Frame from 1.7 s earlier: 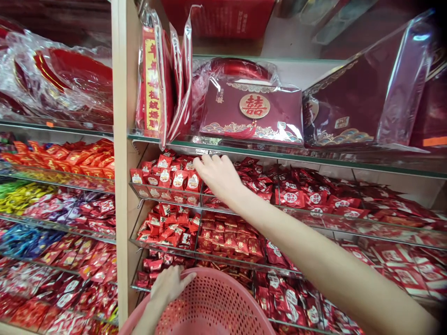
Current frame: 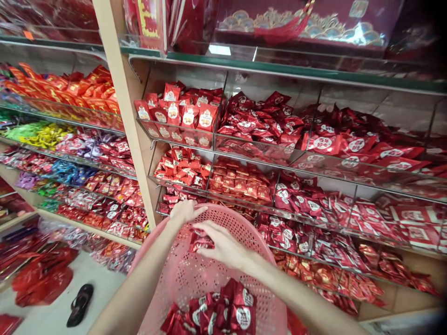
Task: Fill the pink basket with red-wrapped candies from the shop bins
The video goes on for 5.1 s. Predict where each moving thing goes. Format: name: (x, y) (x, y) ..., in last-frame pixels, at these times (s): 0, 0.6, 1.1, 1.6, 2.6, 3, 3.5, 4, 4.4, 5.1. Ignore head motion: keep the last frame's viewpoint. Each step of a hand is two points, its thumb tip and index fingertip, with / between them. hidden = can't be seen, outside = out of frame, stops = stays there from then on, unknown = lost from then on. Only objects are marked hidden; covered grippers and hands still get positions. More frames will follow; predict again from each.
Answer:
pink perforated plastic basket: (210, 274) (217, 276) (220, 271) (218, 270) (217, 268) (211, 253) (213, 238) (213, 237) (214, 239) (213, 249)
small handful of red-wrapped candies: (201, 242) (173, 280) (175, 284) (172, 290) (177, 294) hidden hidden hidden hidden hidden
right hand: (200, 252)/(191, 228) (171, 295)/(176, 262) (177, 298)/(181, 266) (166, 312)/(175, 272) (191, 280)/(188, 275) (240, 164)/(233, 149) (239, 132)/(237, 109) (245, 124)/(238, 111) (243, 114)/(239, 107) (204, 220)/(201, 216)

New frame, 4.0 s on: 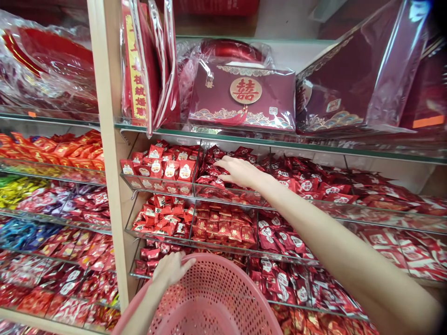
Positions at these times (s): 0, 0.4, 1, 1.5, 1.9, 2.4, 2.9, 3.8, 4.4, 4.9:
pink perforated plastic basket: (201, 302) (202, 305) (201, 321) outside outside outside outside hidden hidden (208, 305)
red candy packets with white emblem: hidden hidden (183, 282) outside outside outside outside stops
right hand: (221, 176)/(214, 165) (217, 169)/(214, 163) (186, 283)/(184, 278) outside outside outside outside (191, 276)/(183, 272) unknown

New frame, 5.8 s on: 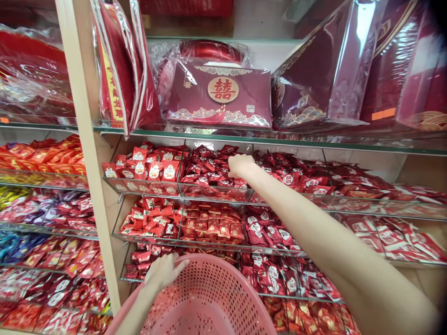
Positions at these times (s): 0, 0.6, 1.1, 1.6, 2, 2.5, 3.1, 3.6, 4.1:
pink perforated plastic basket: (196, 301) (196, 311) outside outside outside outside outside stops
red candy packets with white emblem: hidden (229, 159) (199, 242) outside outside outside outside outside outside
right hand: (228, 176)/(231, 165) (227, 160)/(228, 152) (195, 251)/(184, 236) outside outside outside/(192, 326) outside outside outside

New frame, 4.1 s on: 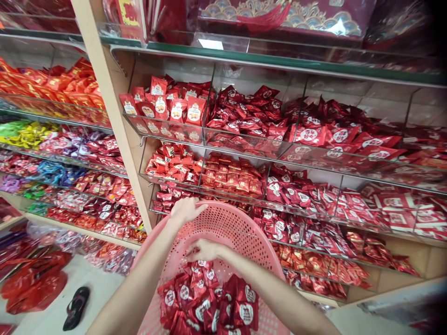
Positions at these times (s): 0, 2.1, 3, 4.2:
pink perforated plastic basket: (211, 265) (215, 260) (208, 240) (210, 232)
right hand: (188, 262)/(186, 259) (164, 293)/(164, 293) (255, 113)/(251, 111) (244, 130)/(238, 122)

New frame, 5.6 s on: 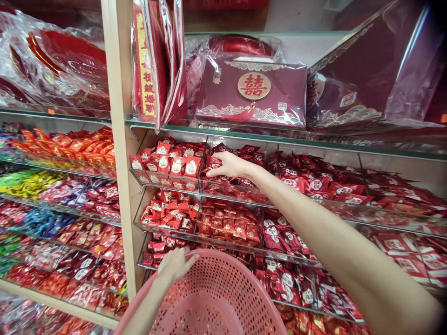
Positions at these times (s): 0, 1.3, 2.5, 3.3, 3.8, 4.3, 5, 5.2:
pink perforated plastic basket: (204, 300) hidden outside outside outside outside (211, 334) (208, 328)
red candy packets with white emblem: (213, 164) (194, 282) outside outside outside outside outside outside
right hand: (208, 176)/(213, 169) (185, 302)/(182, 283) (201, 334)/(199, 324) outside outside (212, 324)/(209, 319) outside outside/(201, 334)

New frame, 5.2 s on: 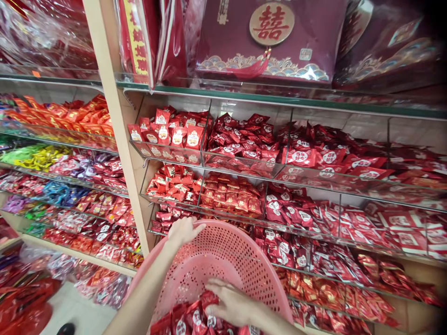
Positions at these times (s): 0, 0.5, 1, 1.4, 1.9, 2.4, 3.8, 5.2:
pink perforated plastic basket: (210, 279) (207, 264) (211, 255) (210, 256) (209, 259) (209, 278) (208, 291) (207, 291)
single red candy packet: hidden hidden (269, 151) (268, 150) (269, 142) (263, 153) (228, 284) (230, 281)
right hand: (208, 311)/(204, 284) (249, 155)/(242, 148) (274, 149)/(271, 150) (270, 147)/(268, 150) (279, 129)/(277, 134) (271, 143)/(267, 146) (229, 267)/(227, 272) (236, 267)/(229, 270)

